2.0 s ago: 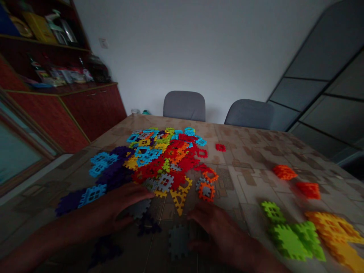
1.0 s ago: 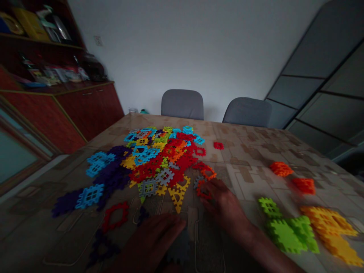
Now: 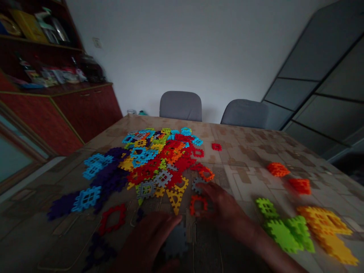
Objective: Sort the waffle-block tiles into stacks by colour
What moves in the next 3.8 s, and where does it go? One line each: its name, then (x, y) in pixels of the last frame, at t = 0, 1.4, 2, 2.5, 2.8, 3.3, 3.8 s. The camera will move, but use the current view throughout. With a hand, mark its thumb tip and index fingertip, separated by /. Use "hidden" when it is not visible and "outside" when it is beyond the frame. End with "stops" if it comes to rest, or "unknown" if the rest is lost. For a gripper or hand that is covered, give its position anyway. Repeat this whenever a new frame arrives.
left hand: (177, 256)/(179, 217) (174, 259)/(176, 220) (147, 193)/(153, 188) (152, 211)/(164, 205) (154, 202)/(165, 191) (159, 197)/(167, 185) (154, 205)/(163, 192)
right hand: (201, 210)/(195, 186) (202, 203)/(199, 172) (189, 263)/(169, 214) (179, 261)/(164, 221) (179, 257)/(163, 223) (181, 250)/(167, 225) (180, 264)/(165, 220)

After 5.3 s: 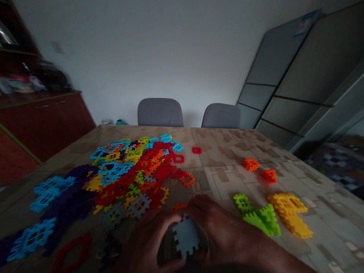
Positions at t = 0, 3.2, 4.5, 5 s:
stack of grey solid tiles: (185, 236) (290, 173) stops
right hand: (194, 257)/(184, 229) (288, 150)/(289, 148) unknown

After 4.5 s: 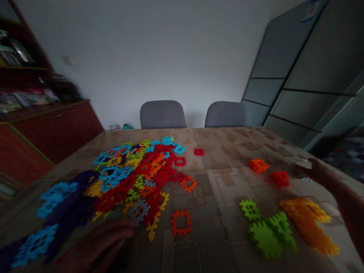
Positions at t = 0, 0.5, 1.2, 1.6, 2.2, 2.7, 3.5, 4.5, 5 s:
grey window tile: hidden (123, 218) outside outside hidden hidden hidden hidden hidden
grey window tile: (138, 212) (138, 212) (152, 221) (155, 223) outside outside outside stops
grey window tile: hidden hidden hidden hidden hidden hidden hidden (144, 198) (145, 214)
yellow triangle tile: (152, 228) (152, 228) (152, 228) (152, 228) (152, 228) (152, 228) (153, 221) (154, 229) (160, 217)

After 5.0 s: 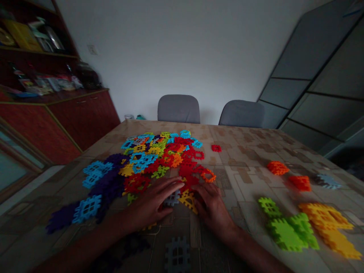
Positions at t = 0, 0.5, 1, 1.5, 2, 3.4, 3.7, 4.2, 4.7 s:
grey window tile: (172, 197) (171, 199) (179, 205) (181, 205) (175, 249) (181, 260) (176, 248) (175, 255) (171, 256)
left hand: (168, 205)/(182, 184) (165, 208)/(176, 184) (172, 216)/(183, 187) (168, 219)/(177, 190) (165, 206)/(175, 190) outside/(190, 239) outside/(179, 224) outside/(178, 229) outside/(169, 230)
right hand: (197, 198)/(189, 190) (192, 204)/(186, 193) (185, 216)/(181, 195) (189, 215)/(184, 199) (190, 266)/(183, 236) (198, 206)/(190, 193) (196, 205)/(190, 197) stops

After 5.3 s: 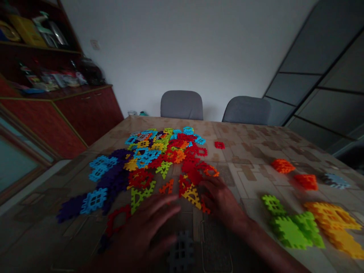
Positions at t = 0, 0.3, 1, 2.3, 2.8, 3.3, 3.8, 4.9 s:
light blue frame tiles: (147, 157) (152, 156) (141, 180) (137, 179) stops
left hand: (171, 230)/(178, 203) (157, 167)/(158, 151) (139, 182)/(146, 177) (156, 158)/(159, 155) unknown
right hand: (204, 195)/(197, 187) (203, 196)/(195, 188) (198, 196)/(191, 195) (199, 199)/(192, 196) (198, 198)/(190, 196) (199, 198)/(190, 194) (199, 196)/(193, 197) (181, 245)/(181, 234)

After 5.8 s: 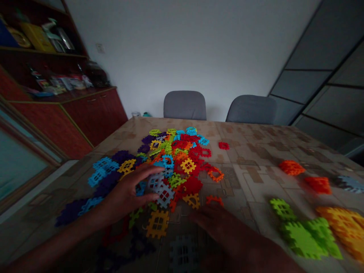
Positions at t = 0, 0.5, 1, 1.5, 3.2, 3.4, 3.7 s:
grey window tile: (156, 184) (186, 256) (184, 256) (184, 256) hidden hidden hidden
grey window tile: (164, 195) (166, 195) (166, 195) (167, 197) (183, 254) stops
left hand: (158, 192)/(163, 171) outside/(195, 228) outside/(168, 225) (169, 214)/(171, 184) unknown
right hand: (203, 265)/(187, 222) (211, 225)/(196, 204) outside/(189, 230) outside/(181, 237) outside/(177, 237) outside/(178, 236) outside/(178, 236)

